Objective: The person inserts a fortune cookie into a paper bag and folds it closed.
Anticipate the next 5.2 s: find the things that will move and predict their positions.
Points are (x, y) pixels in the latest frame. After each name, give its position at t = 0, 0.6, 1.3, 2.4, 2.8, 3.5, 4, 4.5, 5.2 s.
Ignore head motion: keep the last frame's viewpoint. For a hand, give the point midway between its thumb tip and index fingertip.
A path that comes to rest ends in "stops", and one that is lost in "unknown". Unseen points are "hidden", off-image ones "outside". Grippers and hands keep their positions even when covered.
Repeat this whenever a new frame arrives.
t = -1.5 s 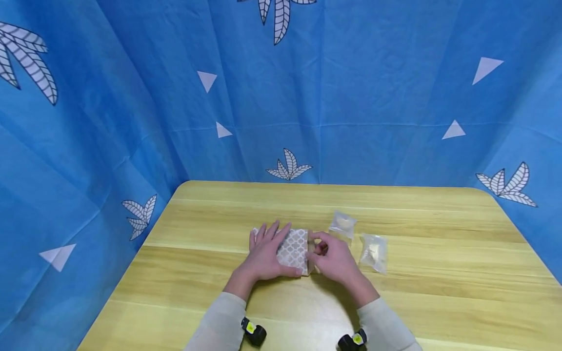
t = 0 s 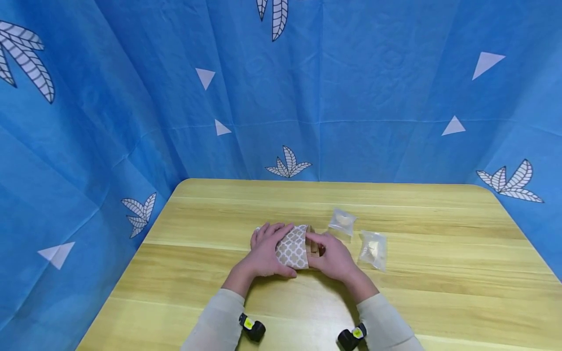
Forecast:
fortune cookie in clear wrapper: (342, 221) (342, 221) (342, 221) (342, 221) (344, 221) (343, 220) (345, 219) (338, 227) (324, 241)
right hand: (304, 245) (307, 244) (313, 242) (345, 220) (346, 221) (347, 224) (350, 222) (342, 229) (331, 241)

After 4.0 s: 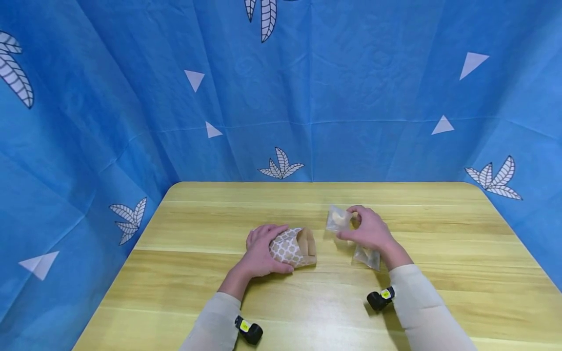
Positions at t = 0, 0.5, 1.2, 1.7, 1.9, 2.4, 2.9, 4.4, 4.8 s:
fortune cookie in clear wrapper: (338, 219) (331, 228) (318, 242) (317, 244) (314, 244) (313, 244) (309, 245) stops
right hand: (343, 222) (335, 229) (325, 241) (325, 242) (321, 242) (320, 242) (312, 245) stops

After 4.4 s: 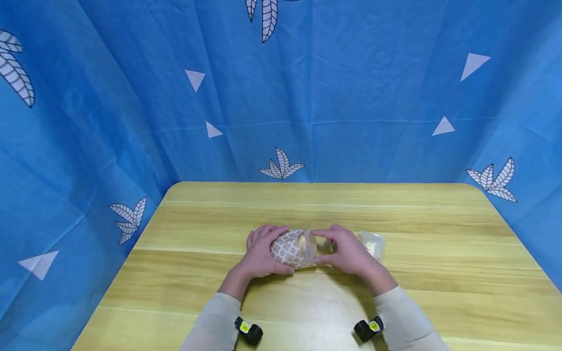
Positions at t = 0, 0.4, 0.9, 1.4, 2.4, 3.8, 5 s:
fortune cookie in clear wrapper: (371, 247) (371, 247) (371, 247) (371, 247) (371, 247) (371, 250) (329, 249)
right hand: (313, 246) (309, 246) (306, 247) (329, 239) (377, 248) (375, 252) (336, 248)

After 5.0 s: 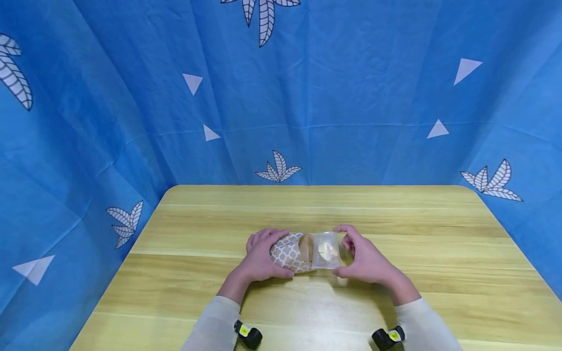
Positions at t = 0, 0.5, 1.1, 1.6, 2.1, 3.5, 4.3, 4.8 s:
patterned paper bag: (284, 253) (283, 254) (283, 254) (283, 254) (284, 254) (285, 254) (289, 255) (289, 272)
fortune cookie in clear wrapper: (327, 251) (321, 249) (314, 253) (309, 254) (308, 254) (307, 251) hidden hidden
right hand: (334, 250) (329, 247) (319, 252) (321, 252) (319, 250) (310, 251) (309, 253) (323, 245)

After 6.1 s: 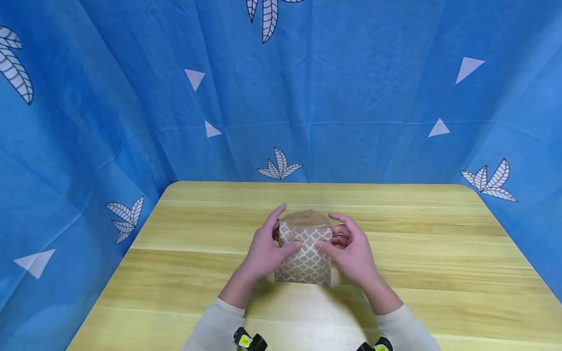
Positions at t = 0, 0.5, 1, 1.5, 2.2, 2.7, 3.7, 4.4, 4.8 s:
left hand: (296, 221) (302, 223) (303, 223) (302, 225) (302, 226) (302, 226) (304, 230) (307, 233) (304, 242)
right hand: (323, 228) (323, 229) (320, 228) (319, 230) (324, 232) (324, 235) (323, 240) stops

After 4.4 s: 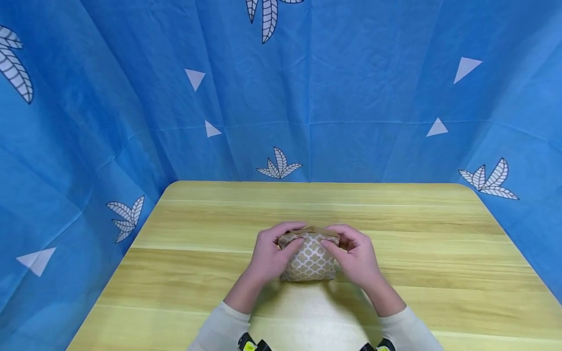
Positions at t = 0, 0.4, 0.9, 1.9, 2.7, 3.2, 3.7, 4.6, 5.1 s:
left hand: (306, 232) (304, 240) (308, 241) (302, 228) (299, 225) (306, 216) (297, 218) (294, 229) (289, 227)
right hand: (324, 236) (325, 240) (324, 239) (323, 232) (329, 229) (325, 232) (327, 235) (330, 222) (329, 230)

